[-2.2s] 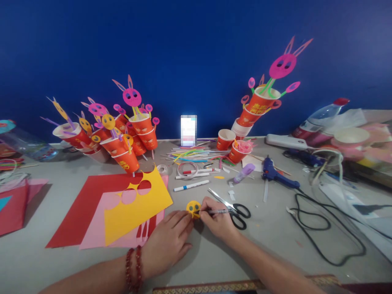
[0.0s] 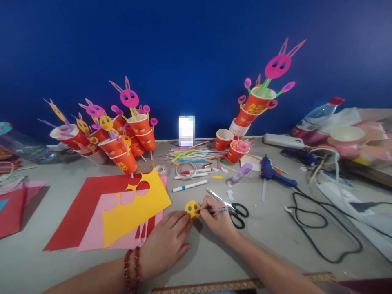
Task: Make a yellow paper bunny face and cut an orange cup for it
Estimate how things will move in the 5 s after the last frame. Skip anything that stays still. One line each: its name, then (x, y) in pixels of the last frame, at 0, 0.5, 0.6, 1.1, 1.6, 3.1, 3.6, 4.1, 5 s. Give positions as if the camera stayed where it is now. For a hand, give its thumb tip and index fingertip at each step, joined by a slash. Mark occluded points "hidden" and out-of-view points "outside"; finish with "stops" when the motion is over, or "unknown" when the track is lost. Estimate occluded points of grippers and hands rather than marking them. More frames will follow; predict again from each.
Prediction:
thin black pen: (214, 210) (215, 210) (215, 210) (215, 210) (221, 207) (214, 197) (221, 196) (225, 209) (225, 209)
white marker with black tip: (192, 176) (192, 176) (192, 176) (192, 176) (192, 176) (192, 176) (193, 179) (215, 204) (209, 204)
white marker cap: (177, 177) (177, 177) (177, 177) (177, 177) (177, 177) (177, 177) (179, 182) (187, 207) (184, 225)
left hand: (193, 246)/(194, 222) (193, 247)/(193, 222) (193, 247)/(194, 222) (193, 246)/(194, 222) (193, 247)/(195, 222) (175, 185)/(177, 186) (177, 179)/(177, 181) (189, 209)/(189, 208) (185, 228)/(188, 222)
right hand: (204, 210)/(206, 215) (204, 209)/(206, 214) (203, 209)/(205, 215) (204, 210)/(207, 215) (207, 203)/(207, 206) (227, 208)/(213, 202) (230, 210)/(218, 206) (199, 199)/(198, 208) (197, 204)/(199, 207)

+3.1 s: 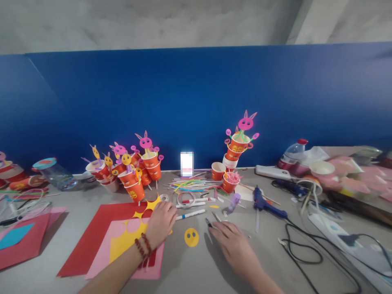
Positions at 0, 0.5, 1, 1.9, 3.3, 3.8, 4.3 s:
thin black pen: (209, 225) (216, 225) (218, 236) stops
white marker with black tip: (192, 205) (192, 208) (209, 231) (205, 232) (205, 237) stops
white marker cap: (179, 207) (180, 210) (186, 232) (183, 253) stops
left hand: (176, 213)/(178, 214) (178, 207)/(178, 209) (187, 234)/(187, 235) (184, 256)/(187, 251) stops
right hand: (222, 238)/(209, 231) (225, 240)/(215, 235) (195, 225)/(195, 235) (195, 232)/(197, 235) (196, 236)/(196, 241) stops

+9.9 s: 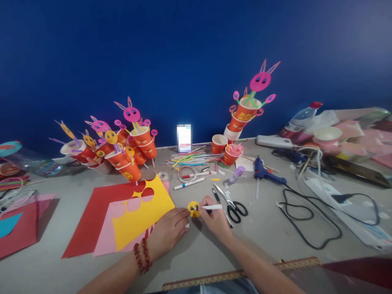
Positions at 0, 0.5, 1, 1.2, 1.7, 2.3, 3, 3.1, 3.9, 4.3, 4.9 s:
white marker with black tip: (210, 207) (212, 207) (212, 206) (214, 206) (217, 201) (215, 206) stops
white marker cap: (187, 225) (187, 226) (188, 225) (188, 225) (188, 226) (197, 232) stops
left hand: (188, 227)/(190, 222) (188, 227)/(190, 223) (189, 227)/(190, 223) (189, 226)/(191, 223) (188, 227)/(190, 223) (196, 233)/(198, 228) stops
right hand: (201, 207)/(202, 211) (202, 206)/(203, 211) (202, 206)/(203, 211) (201, 204)/(204, 208) (206, 199)/(206, 204) (204, 208)/(205, 209) stops

